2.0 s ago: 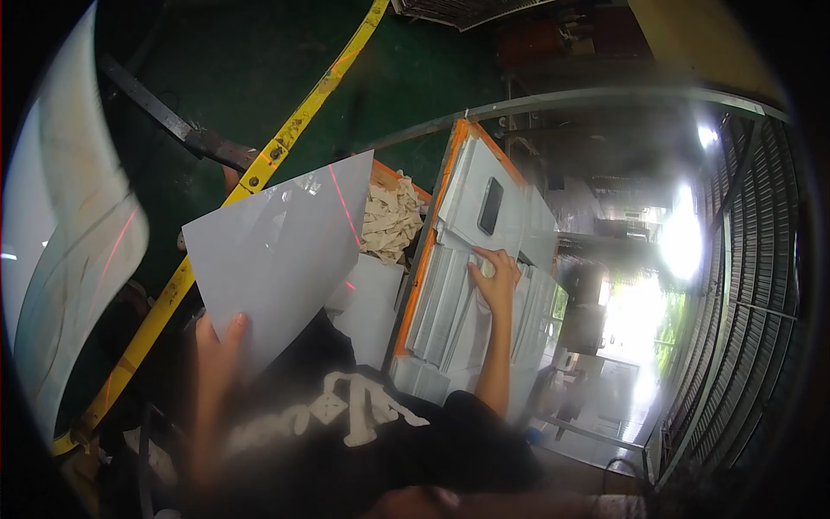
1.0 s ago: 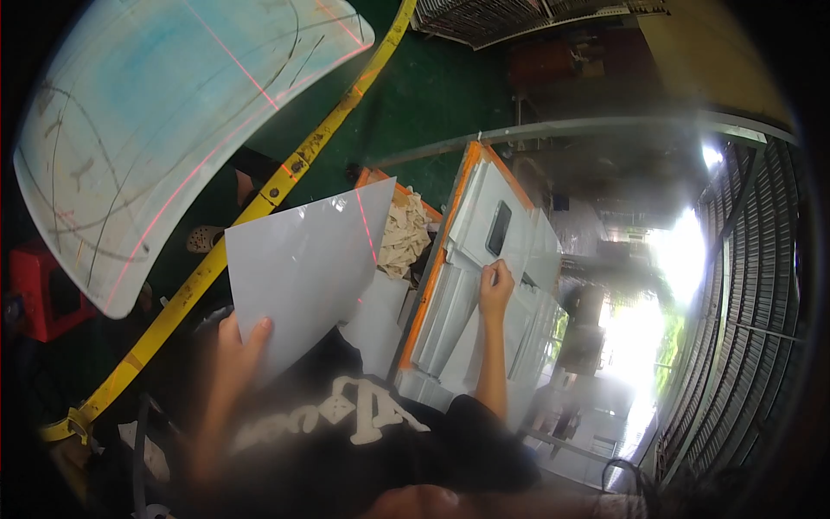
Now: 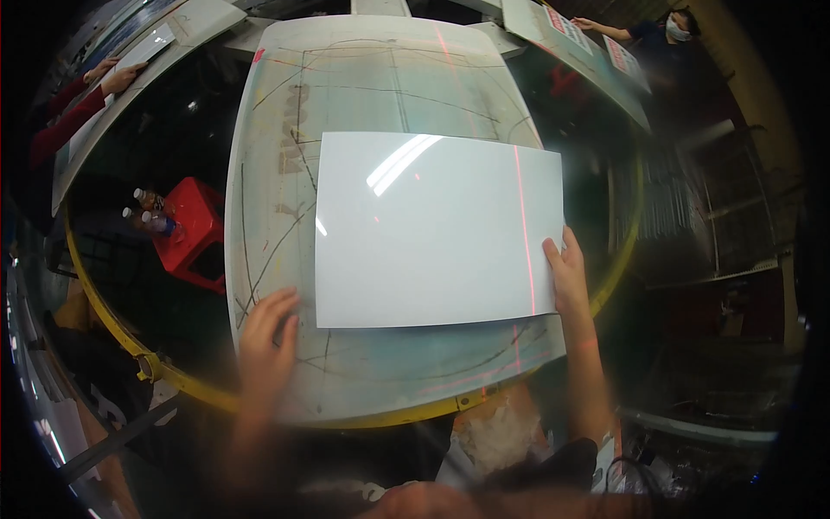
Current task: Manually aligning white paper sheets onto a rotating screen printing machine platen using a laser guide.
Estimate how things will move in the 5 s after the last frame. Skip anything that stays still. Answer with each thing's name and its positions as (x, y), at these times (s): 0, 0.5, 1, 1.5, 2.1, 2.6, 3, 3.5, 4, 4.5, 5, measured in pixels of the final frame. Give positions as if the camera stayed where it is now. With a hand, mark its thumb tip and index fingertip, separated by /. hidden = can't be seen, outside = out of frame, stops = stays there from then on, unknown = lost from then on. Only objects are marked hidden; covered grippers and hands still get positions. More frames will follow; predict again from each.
glossy white paper sheet: (441, 230) (411, 231) (410, 234) (410, 233) (410, 236) (406, 238) (407, 244) (406, 238) (411, 226) stops
left hand: (293, 322)/(297, 303) (307, 333)/(306, 313) (306, 337)/(305, 317) stops
right hand: (545, 238)/(544, 225) (520, 224)/(520, 212) (518, 225)/(519, 215) (516, 226)/(516, 214) (515, 237)/(525, 209) (506, 238)/(519, 209) (506, 237)/(519, 210) (503, 235)/(515, 205) (588, 470)/(601, 456) (541, 502)/(560, 494) (588, 479)/(597, 476)

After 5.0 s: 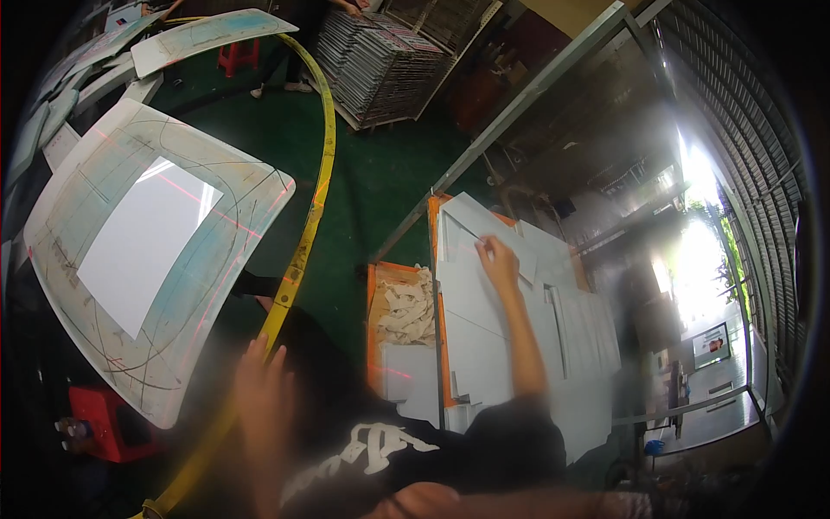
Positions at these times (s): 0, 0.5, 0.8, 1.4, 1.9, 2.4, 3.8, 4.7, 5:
glossy white paper sheet: (488, 244) (494, 250) (504, 301) (280, 254) (219, 331) (240, 228) (285, 297) (271, 168) (256, 180)
left hand: (284, 379)/(280, 351) (281, 386)/(275, 358) (295, 381)/(294, 356) (272, 348)/(267, 326) (228, 447)/(210, 428) (193, 471)/(163, 454) (244, 384)/(215, 374) (256, 255)/(246, 241) (256, 257)/(248, 249)
right hand: (474, 247)/(482, 239) (466, 249)/(470, 234) (488, 299)/(484, 280) (325, 365)/(297, 348) (311, 275)/(301, 257) (348, 243)/(338, 224) (364, 254)/(357, 241) (320, 124)/(315, 113) (297, 131)/(292, 122)

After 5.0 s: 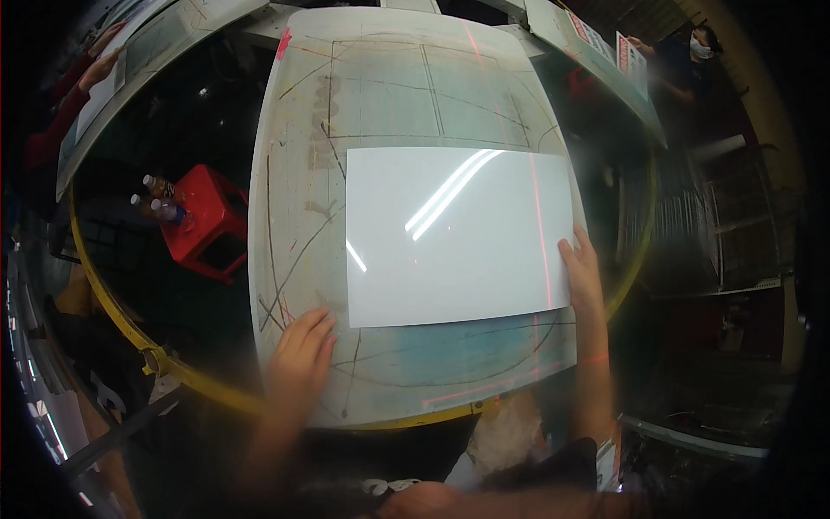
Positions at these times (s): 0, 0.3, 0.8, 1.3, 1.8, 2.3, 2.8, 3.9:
glossy white paper sheet: (460, 235) (444, 238) (429, 222) (429, 222) (427, 222) (431, 224) (425, 234) hidden
left hand: (330, 342)/(330, 325) (334, 340)/(332, 325) (324, 320)/(321, 309) stops
right hand: (559, 241)/(565, 221) (549, 243)/(554, 221) (540, 233)/(546, 212) (539, 232)/(544, 213) (539, 233)/(545, 215) (537, 232)/(545, 215) (525, 235)/(538, 216) unknown

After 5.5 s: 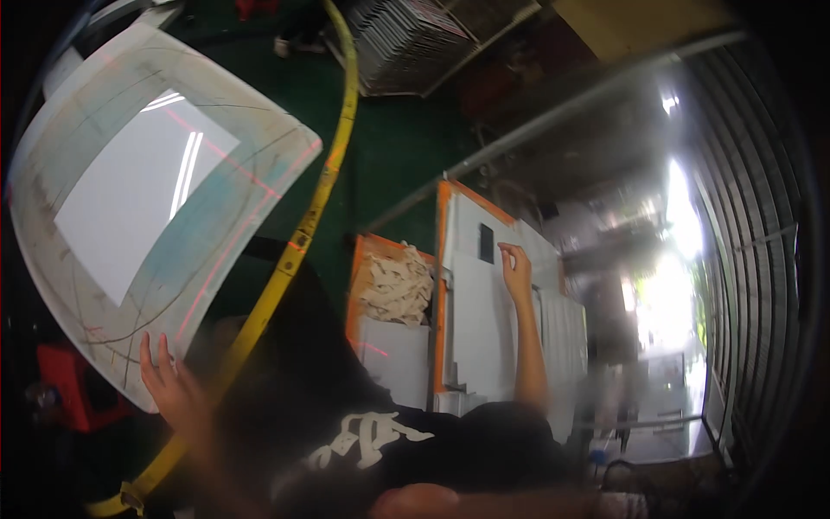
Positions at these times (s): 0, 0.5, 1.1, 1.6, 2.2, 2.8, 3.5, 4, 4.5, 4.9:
glossy white paper sheet: (499, 311) (499, 311) (521, 307) (369, 265) (265, 177) (244, 110) (230, 99) stops
left hand: (172, 363)/(158, 335) (204, 349)/(193, 319) (290, 330)/(286, 302) (323, 317)/(324, 303) (216, 244)/(201, 232) (201, 191)/(193, 179) (204, 199)/(197, 190) stops
right hand: (503, 253)/(500, 245) (491, 276)/(496, 267) (524, 242)/(532, 244) (359, 251)/(361, 213) (359, 128)/(353, 113) (306, 67)/(301, 61) (294, 69)/(289, 64) (293, 71)/(288, 66) (292, 72)/(289, 63) (290, 78)/(288, 66)

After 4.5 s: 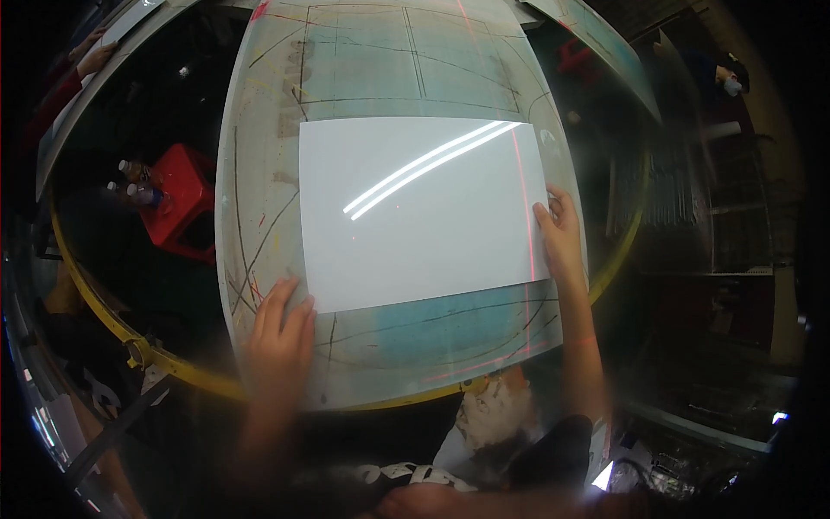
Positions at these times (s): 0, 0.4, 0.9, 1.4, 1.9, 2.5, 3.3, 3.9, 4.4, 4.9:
glossy white paper sheet: (423, 210) (420, 211) (419, 214) (415, 214) (415, 213) (431, 207) (96, 94) stops
glossy white paper sheet: hidden hidden hidden hidden hidden hidden (525, 510) (530, 508) outside outside
left hand: (306, 318)/(306, 305) (307, 315)/(306, 305) (303, 315)/(304, 304) (301, 316)/(303, 303) (303, 314)/(303, 301) (310, 313)/(313, 295) (329, 385)/(354, 376) (371, 429)/(399, 424) outside (462, 498)/(483, 491)
right hand: (534, 205)/(541, 185) (527, 208)/(537, 187) (525, 207)/(536, 186) (525, 209)/(535, 186) (524, 208)/(535, 185) (533, 213)/(540, 180) (557, 459)/(559, 456) (563, 467)/(559, 474) outside outside

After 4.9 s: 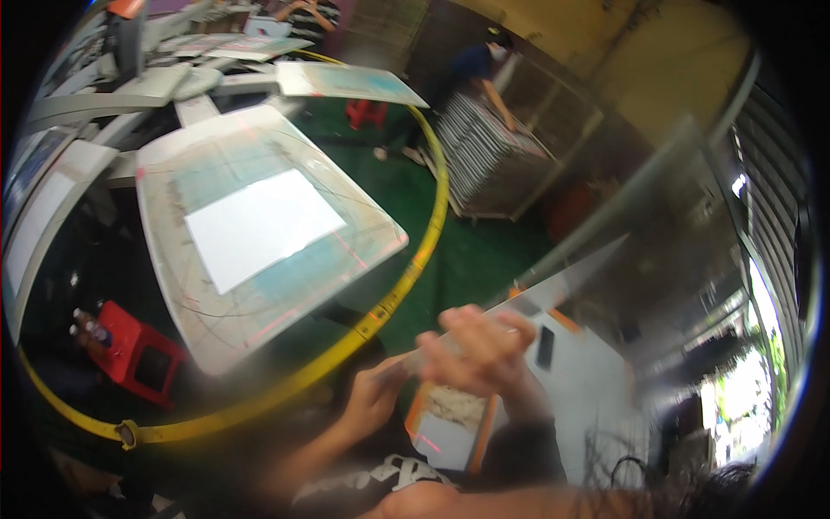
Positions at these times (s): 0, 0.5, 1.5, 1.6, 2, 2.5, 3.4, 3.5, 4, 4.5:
glossy white paper sheet: (499, 318) (402, 285) (380, 237) (384, 229) (360, 216) (353, 211) (350, 213) stops
left hand: (404, 384)/(412, 365) (313, 346)/(300, 327) (333, 297)/(313, 276) (332, 293)/(318, 268) (336, 286)/(329, 276) stops
right hand: (431, 376)/(438, 340) (502, 248)/(510, 220) (442, 215)/(438, 205) (444, 204)/(440, 195) (413, 189)/(409, 183) (404, 190)/(400, 185) stops

